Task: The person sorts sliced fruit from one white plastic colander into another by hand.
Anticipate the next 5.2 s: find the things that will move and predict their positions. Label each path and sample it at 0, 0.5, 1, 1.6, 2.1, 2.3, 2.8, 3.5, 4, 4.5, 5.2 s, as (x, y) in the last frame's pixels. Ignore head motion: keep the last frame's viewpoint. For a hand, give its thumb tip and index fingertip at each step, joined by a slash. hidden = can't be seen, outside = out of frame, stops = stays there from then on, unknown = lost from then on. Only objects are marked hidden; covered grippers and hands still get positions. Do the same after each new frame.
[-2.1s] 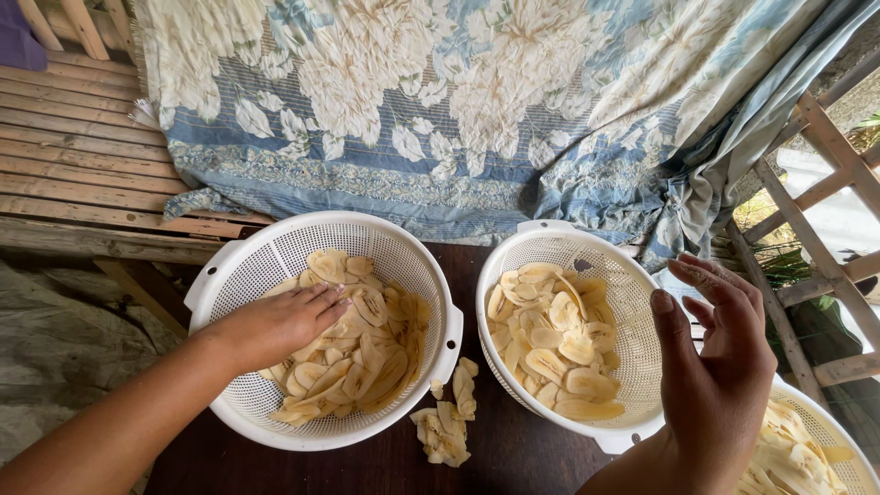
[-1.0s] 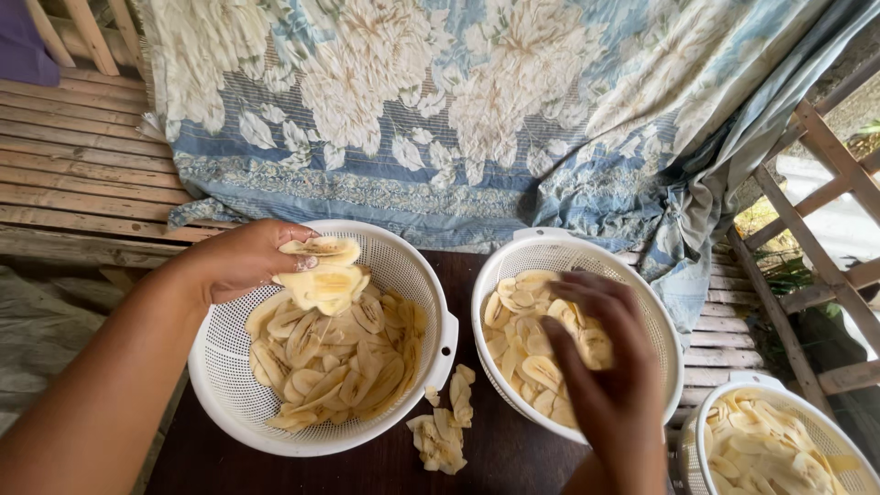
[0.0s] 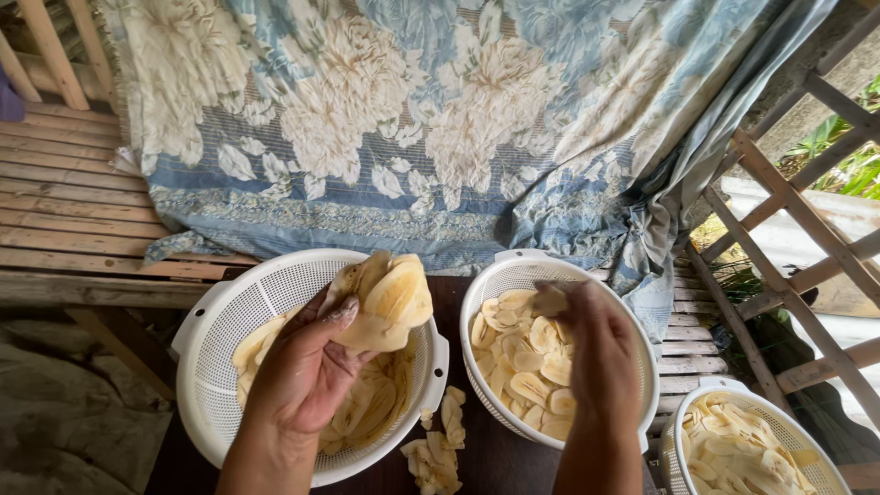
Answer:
bunch of banana slices: (382, 302) (411, 316) (401, 307) (431, 316) (432, 316) (429, 316) (433, 317) (416, 311) (426, 318) (438, 330) (457, 342)
left hand: (347, 313)/(368, 280) (381, 325)/(397, 296) (352, 313)/(378, 284) (388, 335)/(421, 301) (392, 329)/(426, 310) (381, 326)/(416, 294) (403, 325)/(419, 304) (389, 330)/(406, 302) (414, 343)/(422, 304) (443, 345)/(434, 318) (451, 358)/(451, 334)
right hand: (577, 292)/(550, 294) (442, 347)/(445, 325) (467, 421)/(459, 413) (435, 369)/(434, 330) (446, 355)/(444, 330) (473, 335)/(465, 330) (437, 374)/(433, 353) (571, 309)/(576, 302) (459, 354)/(455, 313) (475, 330)/(473, 316) (583, 301)/(576, 274)

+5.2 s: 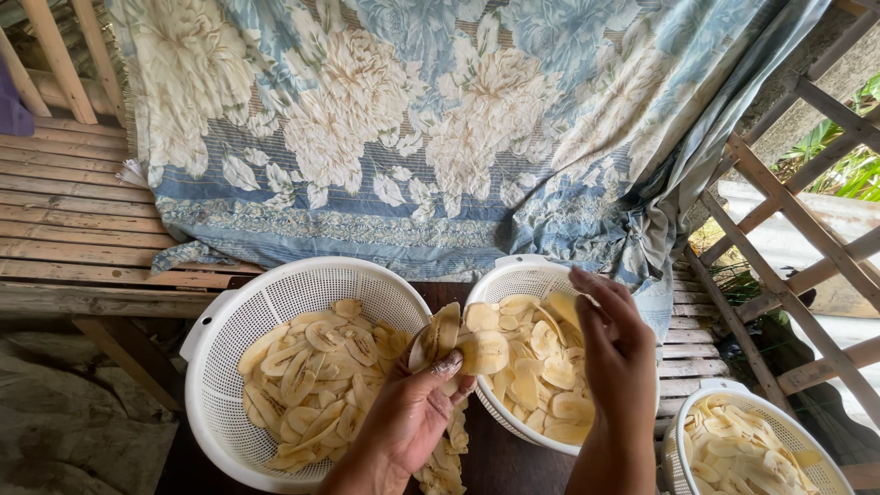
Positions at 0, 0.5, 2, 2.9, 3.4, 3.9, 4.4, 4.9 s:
bunch of banana slices: (458, 342) (428, 325) (420, 318) (419, 316) (432, 309) (454, 337) (451, 333) (443, 342)
left hand: (452, 358)/(452, 334) (423, 337)/(427, 304) (432, 350)/(411, 288) (363, 309)/(420, 292) (393, 322)/(434, 292) (431, 351)/(447, 309) (430, 363)/(440, 295) (427, 354)/(434, 301)
right hand: (581, 300)/(575, 274) (530, 315)/(526, 296) (576, 299)/(570, 291) (552, 306)/(560, 280) (444, 354)/(438, 329) (572, 296)/(571, 278) (489, 327)/(481, 304) (571, 308)/(565, 287)

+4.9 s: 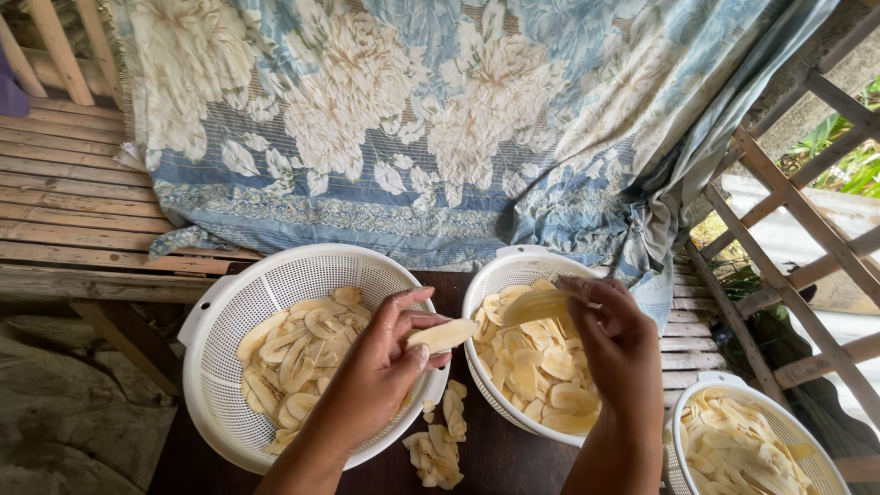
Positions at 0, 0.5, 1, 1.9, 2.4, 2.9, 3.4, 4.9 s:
bunch of banana slices: (441, 336) (467, 323) hidden hidden hidden hidden hidden hidden
left hand: (425, 348)/(433, 295) (473, 326)/(466, 268) (325, 347)/(352, 315) (317, 335)/(321, 326) (331, 310)/(339, 302) (305, 337)/(330, 318) (326, 296)/(330, 291) (446, 309)/(447, 301)
right hand: (571, 303)/(564, 281) (499, 341)/(494, 313) (589, 305)/(587, 282) (509, 320)/(507, 302) (462, 342)/(454, 317) (462, 343)/(456, 318) (454, 344)/(448, 319) (497, 337)/(496, 301)

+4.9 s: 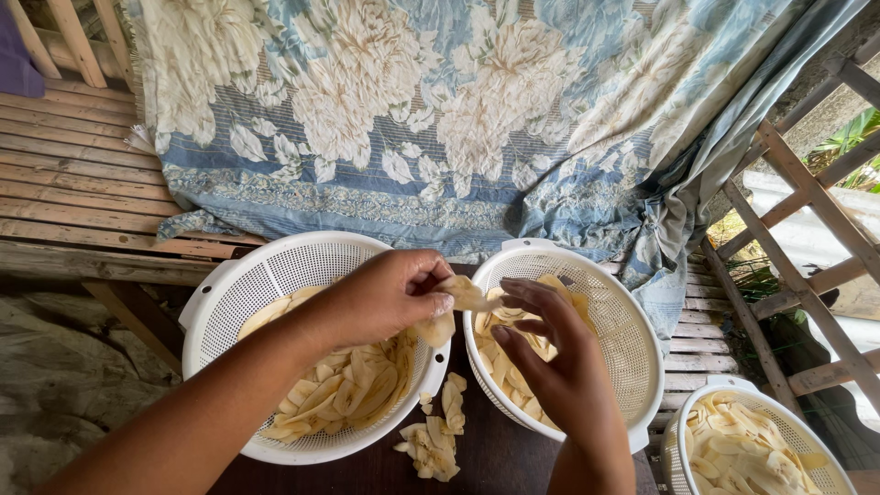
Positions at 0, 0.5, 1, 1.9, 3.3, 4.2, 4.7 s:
small bunch of banana slices: (450, 305) (448, 312) (519, 302) hidden hidden hidden hidden
bunch of banana slices: hidden hidden hidden hidden (415, 296) (417, 320) (417, 321)
left hand: (448, 304)/(450, 296) (457, 305)/(464, 300) (463, 305)/(476, 285) (308, 328)/(309, 314) (405, 290)/(409, 262) (418, 340)/(403, 276) (421, 341)/(407, 279)
right hand: (499, 335)/(500, 298) (567, 299)/(562, 277) (552, 311)/(548, 290) (560, 309)/(564, 280) (444, 343)/(432, 312) (445, 350)/(432, 324) (448, 351)/(436, 322)

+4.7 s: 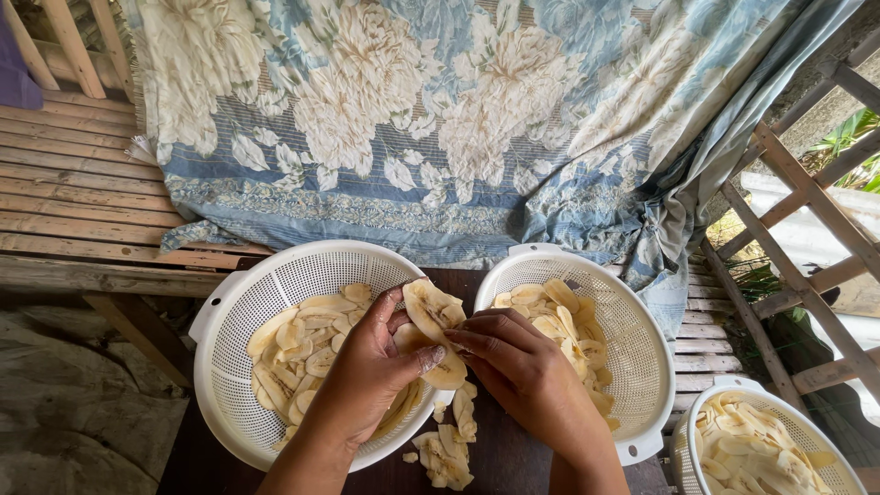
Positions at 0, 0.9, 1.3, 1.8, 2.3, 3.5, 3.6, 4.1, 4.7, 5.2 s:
bunch of banana slices: (433, 330) (431, 324) (431, 323) (446, 341) (436, 363) (463, 362) (459, 357) (450, 341) (438, 346) (416, 333)
left hand: (438, 350)/(420, 286) (439, 346)/(419, 284) (438, 343)/(420, 285) (448, 352)/(431, 290) (438, 348)/(446, 313) (465, 359)/(474, 351) (463, 351)/(472, 336) (448, 347)/(460, 325) (436, 338)/(448, 324) (406, 314)/(426, 293)
right hand: (466, 360)/(455, 331) (459, 354)/(448, 325) (452, 357)/(444, 326) (482, 343)/(475, 312) (538, 317)/(536, 290) (522, 329)/(525, 303) (481, 351)/(484, 317) (476, 349)/(486, 309) (479, 354)/(478, 332) (485, 379)/(473, 360)

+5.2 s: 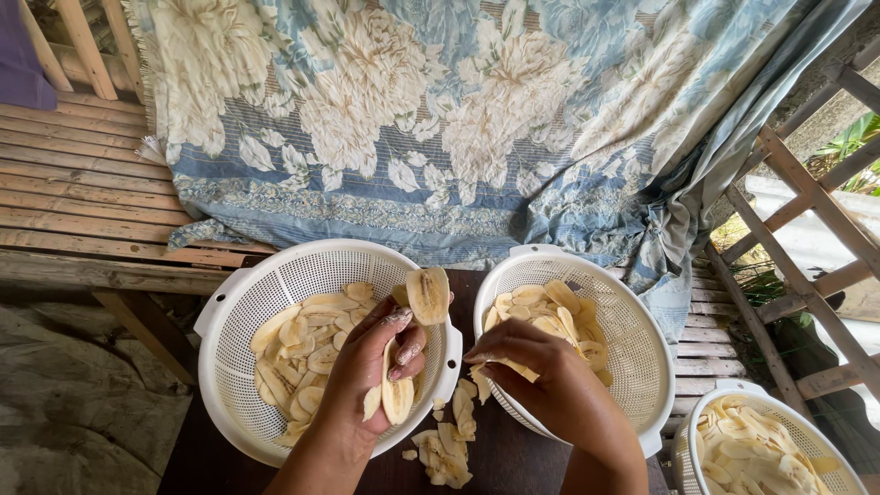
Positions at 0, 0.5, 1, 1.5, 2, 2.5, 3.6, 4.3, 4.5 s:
bunch of banana slices: (417, 330) (438, 315) (454, 336) (456, 353) (433, 314) (398, 427) (392, 380) (386, 370) (371, 361)
left hand: (407, 312)/(427, 292) (428, 328)/(443, 312) (448, 343)/(467, 324) (455, 350)/(467, 349) (429, 333)/(435, 302) (440, 340)/(459, 314) (361, 301)/(377, 286) stops
right hand: (483, 375)/(472, 357) (503, 344)/(488, 330) (553, 303)/(555, 284) (473, 351)/(459, 321) (501, 373)/(487, 359) (532, 319)/(533, 284) (427, 374)/(419, 341) (442, 398)/(432, 342) (401, 406)/(371, 369)

